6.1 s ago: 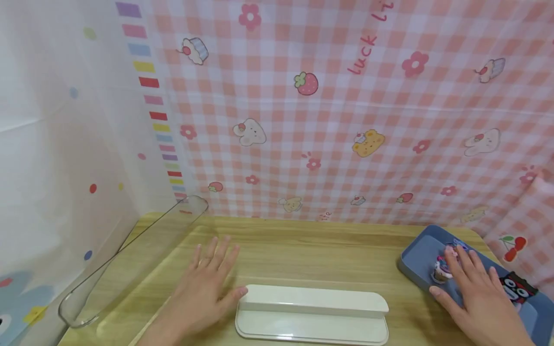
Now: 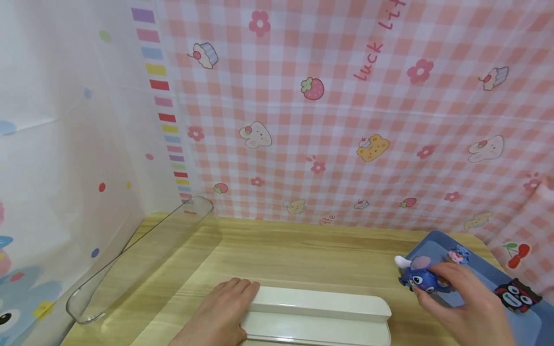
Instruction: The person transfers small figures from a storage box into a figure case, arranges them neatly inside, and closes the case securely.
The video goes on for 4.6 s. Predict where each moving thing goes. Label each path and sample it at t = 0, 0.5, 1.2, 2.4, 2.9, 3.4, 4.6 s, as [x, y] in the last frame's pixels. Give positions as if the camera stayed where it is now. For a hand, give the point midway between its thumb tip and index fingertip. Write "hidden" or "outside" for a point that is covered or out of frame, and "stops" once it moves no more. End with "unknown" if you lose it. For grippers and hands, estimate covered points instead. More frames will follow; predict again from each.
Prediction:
blue Stitch head figure: [421, 277] [389, 278] [347, 281] [288, 305] [276, 314] [271, 316] [268, 319]
right hand: [413, 275] [378, 275] [341, 279] [285, 302] [274, 310] [268, 311] [264, 314]

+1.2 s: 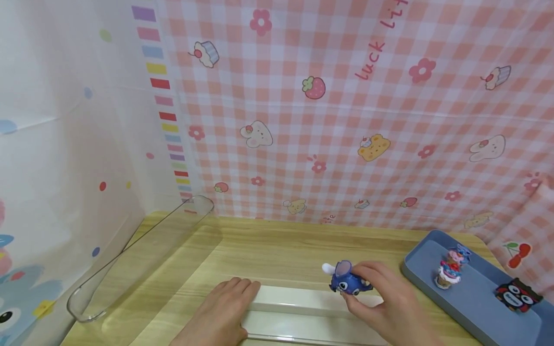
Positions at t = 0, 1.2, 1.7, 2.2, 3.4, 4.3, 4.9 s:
blue Stitch head figure: [348, 281] [289, 305] [276, 314] [272, 315] stops
right hand: [342, 279] [286, 301] [275, 310] [269, 311] [265, 314] [280, 302] [324, 272]

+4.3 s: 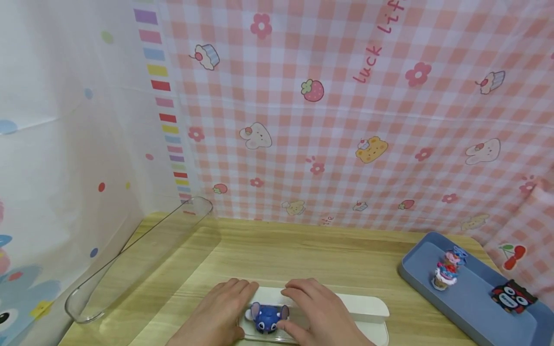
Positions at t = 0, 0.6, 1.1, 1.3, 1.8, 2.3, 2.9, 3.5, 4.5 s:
white cupcake figure with red cherry: [444, 276] [444, 276] [444, 276] [444, 276] [444, 276] [444, 276] [445, 273] [446, 273] [450, 263]
right hand: [278, 302] [322, 272] [368, 257] [383, 254] [417, 250] [428, 255] [429, 264] [431, 267] [435, 256]

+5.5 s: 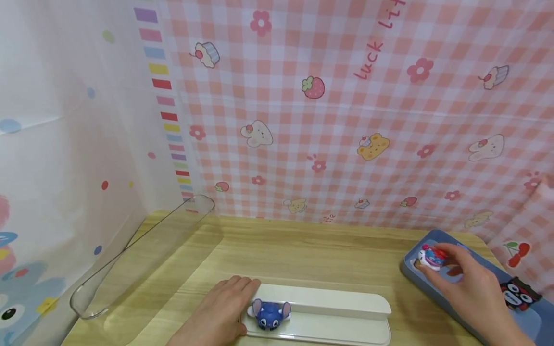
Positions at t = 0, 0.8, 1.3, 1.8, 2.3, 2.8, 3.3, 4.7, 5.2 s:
white cupcake figure with red cherry: [431, 257] [391, 264] [372, 273] [354, 283] [335, 295] [321, 306] [313, 312] [310, 315] [310, 314]
right hand: [419, 254] [382, 260] [362, 269] [344, 277] [325, 290] [314, 300] [306, 305] [302, 311] [301, 309]

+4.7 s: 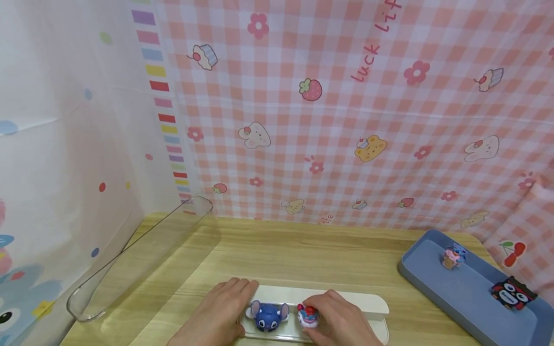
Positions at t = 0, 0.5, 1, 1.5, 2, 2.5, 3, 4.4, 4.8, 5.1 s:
right hand: [300, 313] [299, 311] [320, 298] [369, 279] [418, 259] [462, 250] [488, 255] [502, 278] unknown

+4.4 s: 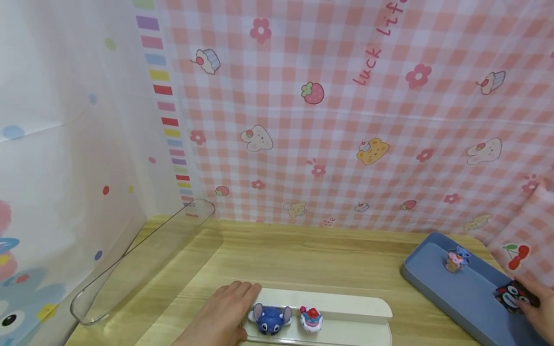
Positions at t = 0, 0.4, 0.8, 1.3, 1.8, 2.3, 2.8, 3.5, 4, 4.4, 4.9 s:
flat black bear figure: [516, 296] [517, 293] [518, 291] [511, 287] [498, 281] [481, 277] [461, 278] [431, 283] [409, 290] [392, 292] [374, 301]

